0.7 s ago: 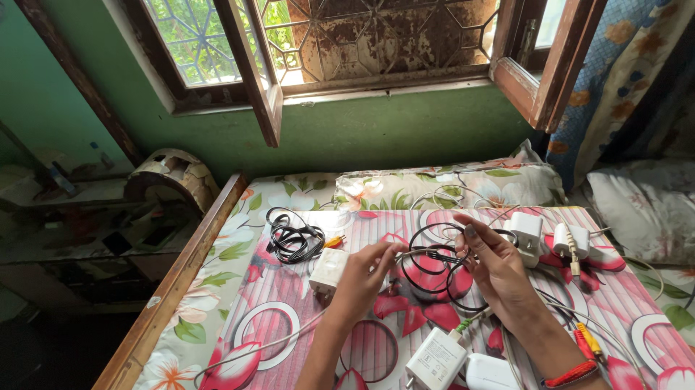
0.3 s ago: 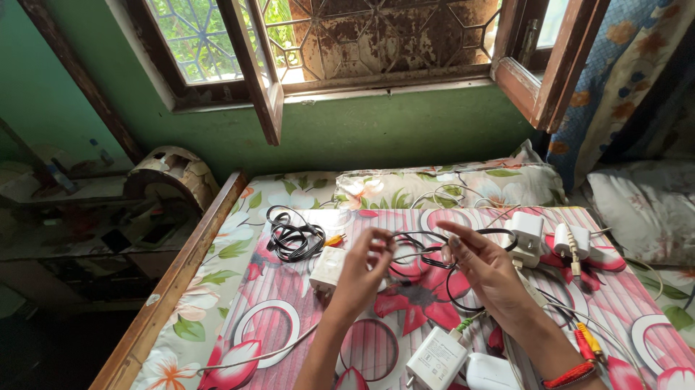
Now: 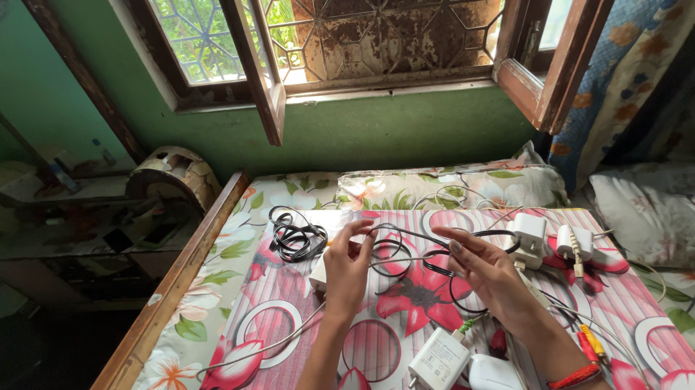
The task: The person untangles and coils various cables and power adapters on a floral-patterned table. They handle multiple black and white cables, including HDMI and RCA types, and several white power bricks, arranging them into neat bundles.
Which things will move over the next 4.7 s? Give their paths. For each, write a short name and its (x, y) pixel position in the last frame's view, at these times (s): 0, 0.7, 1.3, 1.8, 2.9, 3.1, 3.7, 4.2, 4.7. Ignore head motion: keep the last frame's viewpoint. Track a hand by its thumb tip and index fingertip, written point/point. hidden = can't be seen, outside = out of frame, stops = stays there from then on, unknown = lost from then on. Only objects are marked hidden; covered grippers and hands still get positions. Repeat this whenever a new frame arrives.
flat black cable: (426, 251) (444, 266) (431, 267) (433, 265) (442, 265) (446, 267) (448, 291) (451, 266) (448, 277)
thin white cable: (386, 261) (358, 277) (347, 289) (340, 295) (330, 294) stops
left hand: (373, 236)/(371, 226) (423, 270)/(439, 253) (420, 265)/(420, 245) (395, 260)/(413, 227) (387, 251)/(397, 227) (381, 260)/(401, 229) (397, 249)/(403, 232) (342, 231)/(348, 217) (330, 235)/(353, 228)
right hand: (457, 248)/(435, 234) (455, 250)/(441, 234) (450, 249)/(440, 238) (436, 266)/(421, 258) (480, 230)/(461, 255) (474, 237)/(435, 266) (437, 275)/(429, 290) (502, 242)/(495, 273) (474, 229)/(426, 262)

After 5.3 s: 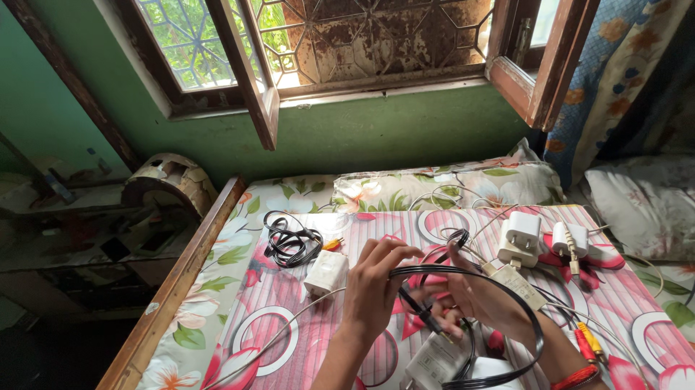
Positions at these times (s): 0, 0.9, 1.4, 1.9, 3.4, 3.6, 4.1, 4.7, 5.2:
flat black cable: (456, 287) (455, 290) (457, 288) (453, 290) (405, 247) (392, 245) (398, 254) (404, 278) (407, 282)
thin white cable: (343, 289) (384, 273) (411, 288) (410, 289) (378, 268) (373, 264) (369, 269) (381, 278) (383, 274)
left hand: (402, 273)/(416, 254) (382, 236)/(395, 242) (406, 286)/(416, 256) (410, 284)/(413, 269) (332, 229)/(338, 231) (316, 230)/(321, 232) (326, 224)/(331, 227) (365, 235)/(367, 226) (370, 251)/(376, 242)
right hand: (460, 249)/(409, 294) (420, 297)/(420, 283) (434, 274)/(436, 259) (429, 277)/(420, 261) (440, 287)/(418, 275) (429, 272)/(437, 267) (440, 262)/(431, 252) (427, 276)/(426, 276) (437, 264)/(433, 254)

